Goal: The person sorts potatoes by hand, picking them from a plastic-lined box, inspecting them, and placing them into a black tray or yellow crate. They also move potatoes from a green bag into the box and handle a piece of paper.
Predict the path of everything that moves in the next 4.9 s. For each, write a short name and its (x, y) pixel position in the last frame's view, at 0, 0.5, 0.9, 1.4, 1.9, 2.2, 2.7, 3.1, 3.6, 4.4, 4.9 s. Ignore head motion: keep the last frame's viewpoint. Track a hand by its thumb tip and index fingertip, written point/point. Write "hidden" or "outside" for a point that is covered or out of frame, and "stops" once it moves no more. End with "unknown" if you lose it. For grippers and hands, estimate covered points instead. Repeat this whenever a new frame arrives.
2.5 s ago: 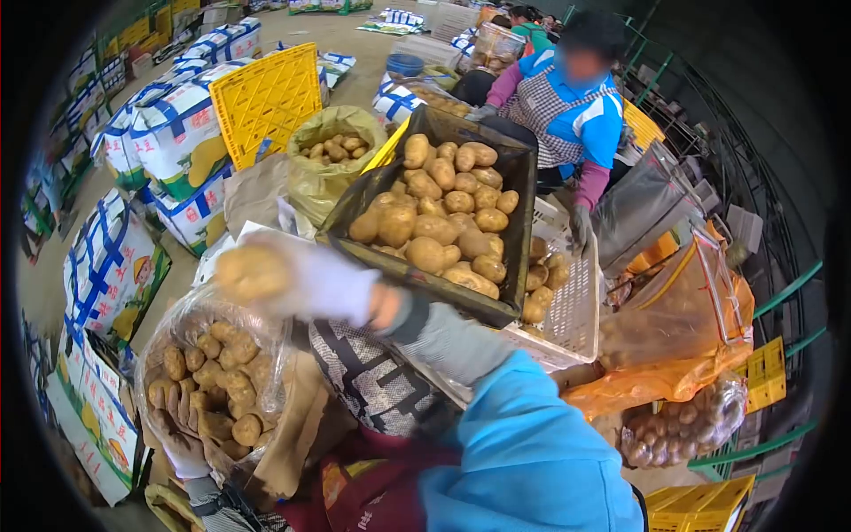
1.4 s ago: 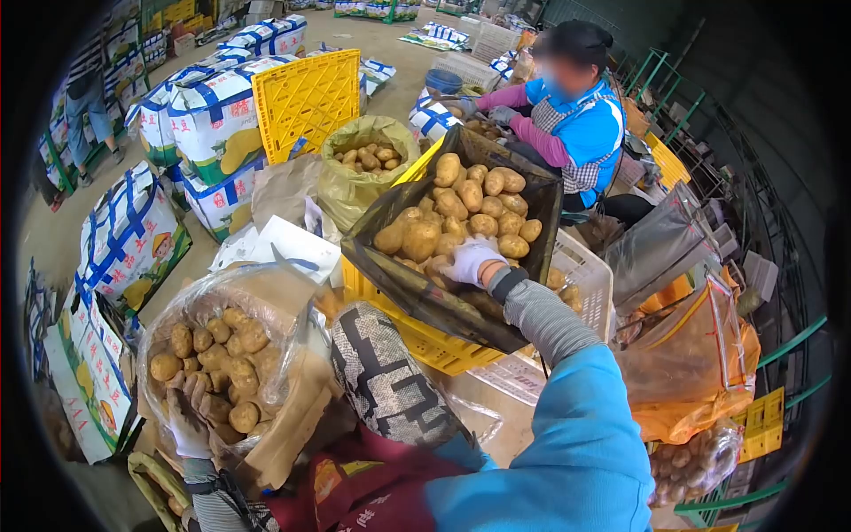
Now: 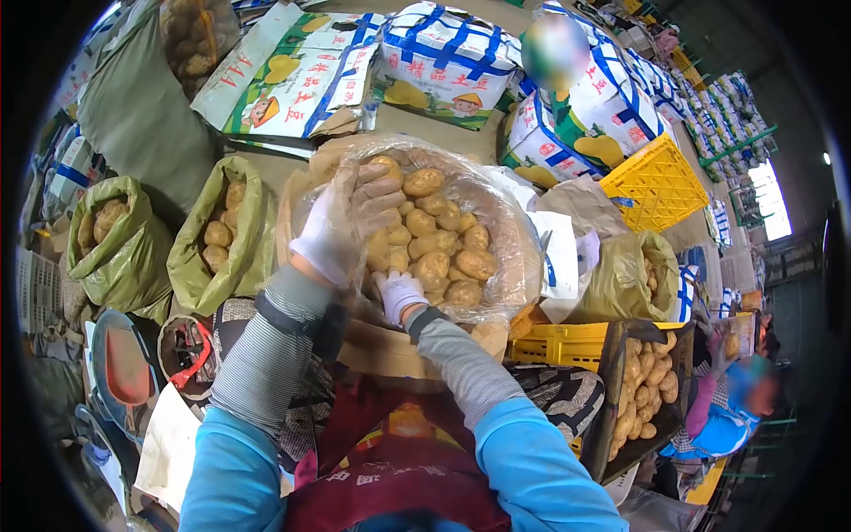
large round potato: hidden (475, 253) (471, 259) (457, 243) (628, 281) (673, 359) (657, 349) hidden hidden hidden hidden
large oblong potato: (423, 182) (423, 182) (423, 182) (423, 182) (423, 182) (423, 182) (423, 182) (423, 182) (423, 182) (425, 186) (451, 235)
left hand: (349, 164)/(384, 170) (470, 267)/(465, 225) (479, 294)/(476, 235) (438, 220)/(465, 255) (443, 230)/(445, 248) (440, 238)/(442, 249) (430, 235)/(432, 246) (420, 220)/(425, 226) (362, 174)/(380, 178) (344, 147)/(362, 150) (438, 223)/(455, 215)
right hand: (384, 303)/(381, 278) (501, 231)/(479, 235) (475, 253)/(491, 241) (478, 251)/(486, 215) (652, 289)/(638, 264) (692, 355)/(683, 352) (642, 345)/(646, 341) (633, 340)/(638, 331) (447, 257)/(452, 250) (427, 185)/(438, 180) (468, 261)/(481, 213)

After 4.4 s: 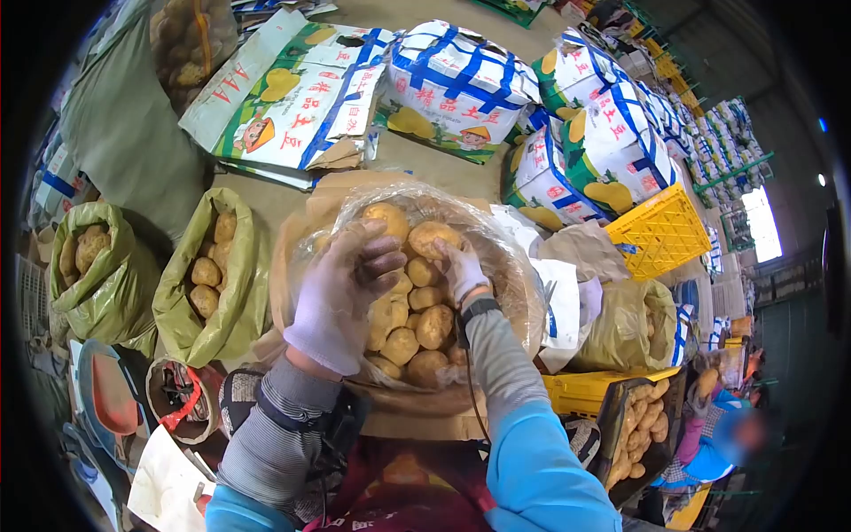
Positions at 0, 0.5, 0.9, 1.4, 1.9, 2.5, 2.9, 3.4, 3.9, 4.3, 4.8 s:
large oblong potato: (433, 239) (473, 328) (470, 328) (490, 328) (477, 344) (536, 322) (675, 427) (644, 417) (641, 410) (641, 410) hidden
left hand: (357, 229)/(377, 228) (462, 321)/(478, 305) (474, 323)/(473, 299) (482, 352)/(490, 291) (462, 343)/(464, 297) (526, 339)/(534, 309) (677, 442)/(685, 416) (639, 428)/(648, 419) (652, 417)/(653, 406) (667, 324)/(654, 304) (321, 245)/(326, 249)
right hand: (436, 242)/(446, 233) (490, 360)/(507, 306) (486, 358)/(501, 344) (532, 345)/(504, 316) (483, 384)/(510, 328) (566, 382)/(566, 352) (591, 368)/(580, 349) (600, 372)/(588, 357) (599, 368)/(586, 355) (600, 354)/(596, 343) (487, 355)/(486, 361)

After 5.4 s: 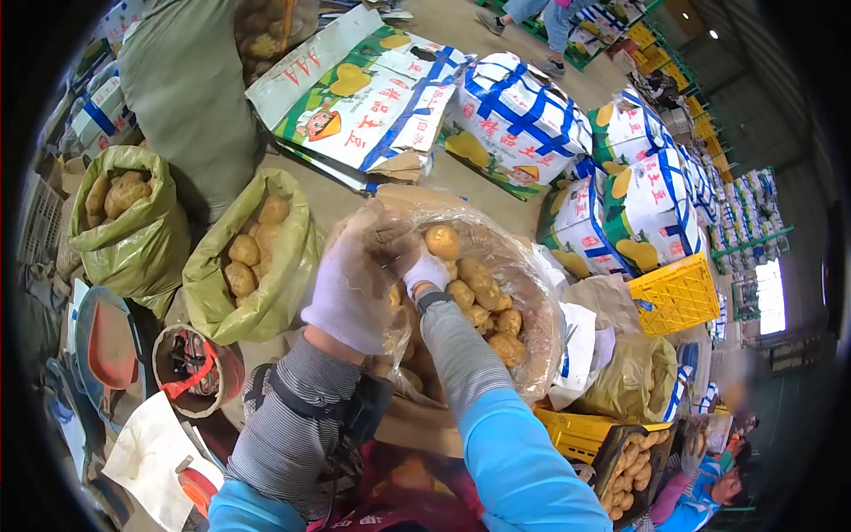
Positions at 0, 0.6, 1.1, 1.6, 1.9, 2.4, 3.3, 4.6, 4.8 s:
speckled oval potato: hidden (530, 348) (551, 377) (535, 373) (537, 372) (528, 375) (581, 402) hidden hidden
left hand: (366, 206)/(382, 214) (532, 341)/(517, 315) (553, 397)/(564, 353) (546, 378)/(546, 349) (537, 362)/(541, 342) (534, 367)/(535, 350) (572, 377)/(570, 340) (524, 323)/(524, 302) (457, 277)/(468, 264)
right hand: (406, 263)/(418, 241) (525, 378)/(547, 330) (526, 397)/(560, 349) (517, 391)/(558, 348) (519, 394)/(558, 349) (515, 392)/(547, 353) (606, 404)/(585, 374) (617, 485)/(624, 475) (651, 449)/(655, 446)

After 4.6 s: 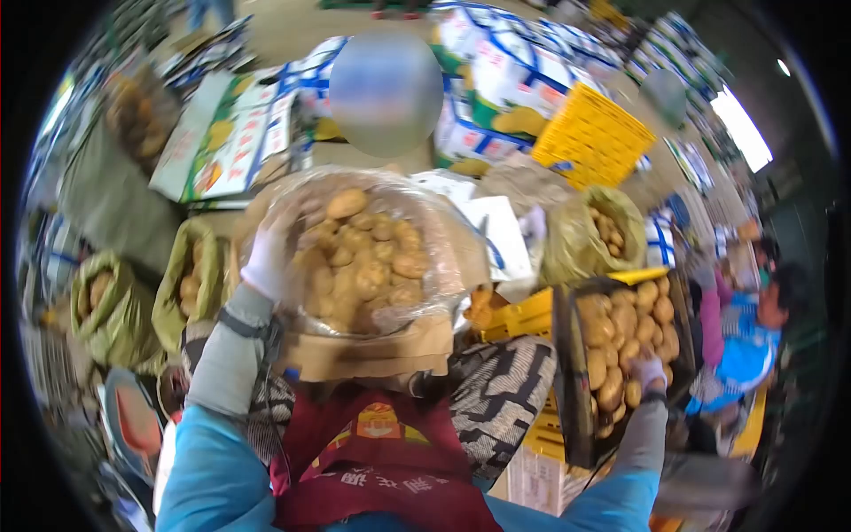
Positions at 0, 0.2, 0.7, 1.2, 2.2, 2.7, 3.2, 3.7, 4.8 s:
large pale oval potato: hidden hidden hidden hidden (362, 226) (357, 226) (352, 233) (353, 232) (668, 337)
left hand: (293, 205)/(307, 194) (236, 201)/(253, 193) (170, 197)/(188, 184) (165, 207)/(181, 196) (323, 233)/(337, 220) (336, 230)/(355, 227) (333, 240)/(351, 233) (338, 255)/(344, 210) (327, 253)/(340, 231)
right hand: (632, 359)/(637, 346) (632, 297)/(636, 291) (281, 244)/(291, 229) (280, 245)/(289, 235) (363, 247)/(362, 209) (368, 214)/(381, 214) (375, 210)/(379, 211) (369, 208)/(359, 216) (676, 338)/(678, 328)

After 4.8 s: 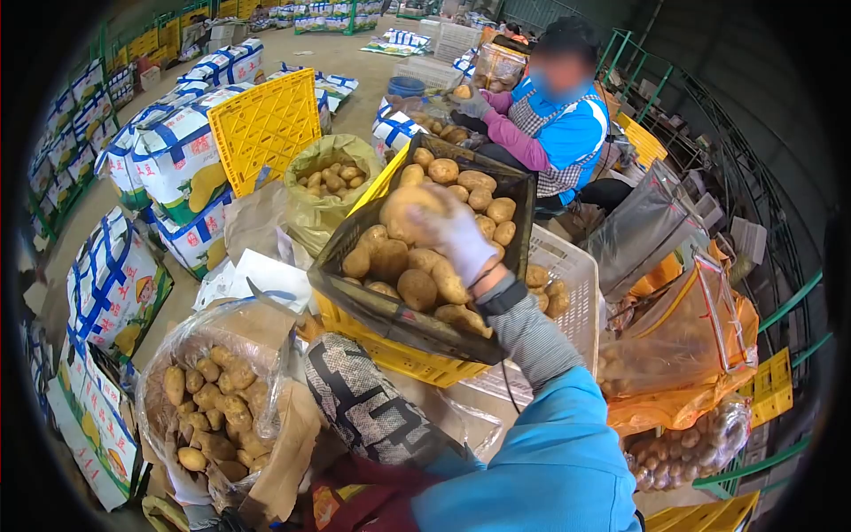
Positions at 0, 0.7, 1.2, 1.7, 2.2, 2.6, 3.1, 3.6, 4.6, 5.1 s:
small oval potato: (191, 459) (198, 448) (193, 445) (281, 394) (483, 264) (721, 298) (700, 208) hidden hidden hidden
left hand: (178, 444)/(170, 421) (182, 433)/(182, 413) (188, 443)/(179, 419) (152, 436)/(179, 418) (170, 434)/(189, 424) (181, 447)/(195, 436) (177, 454)/(194, 447) (175, 457)/(193, 448) (133, 474)/(145, 456) (107, 494)/(107, 472)
right hand: (411, 209)/(420, 192) (485, 266)/(478, 237) (256, 338)/(241, 309) (178, 401)/(176, 394) (499, 231)/(470, 228) (716, 279)/(734, 261) (662, 184)/(674, 170) (509, 290)/(514, 276) (394, 262)/(405, 266) (196, 442)/(190, 426)

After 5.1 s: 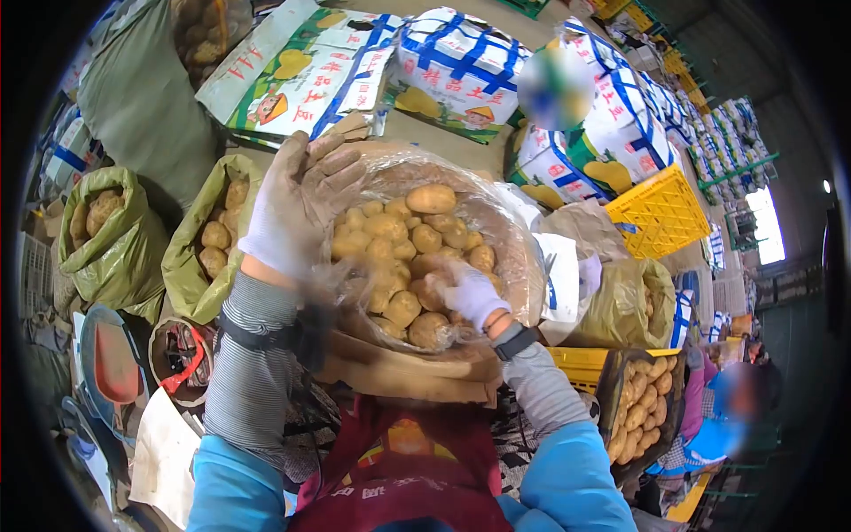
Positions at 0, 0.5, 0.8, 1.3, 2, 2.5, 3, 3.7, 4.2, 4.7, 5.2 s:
smooth yellow oval potato: hidden hidden hidden hidden (404, 233) (480, 271) (496, 260) (500, 281) (694, 398) (656, 439) (620, 396)
tiny potato: hidden hidden hidden (396, 219) (430, 264) (504, 332) (500, 313) hidden hidden hidden hidden
left hand: (295, 137)/(337, 139) (276, 127)/(313, 128) (277, 133)/(315, 131) (270, 135)/(306, 131) (345, 153)/(370, 158) (475, 258)/(473, 249) (479, 245)/(492, 251) (490, 312)/(494, 257) (484, 269)/(489, 243) (473, 274)/(491, 260) (489, 291)/(495, 261)
right hand: (431, 279)/(437, 260) (335, 230)/(342, 222) (338, 229)/(345, 219) (387, 199)/(381, 207) (427, 231)/(413, 235) (503, 304)/(495, 262) (503, 278)/(500, 238) (489, 295)/(518, 255) (701, 412)/(697, 391) (661, 445)/(662, 432) (614, 409)/(629, 390)

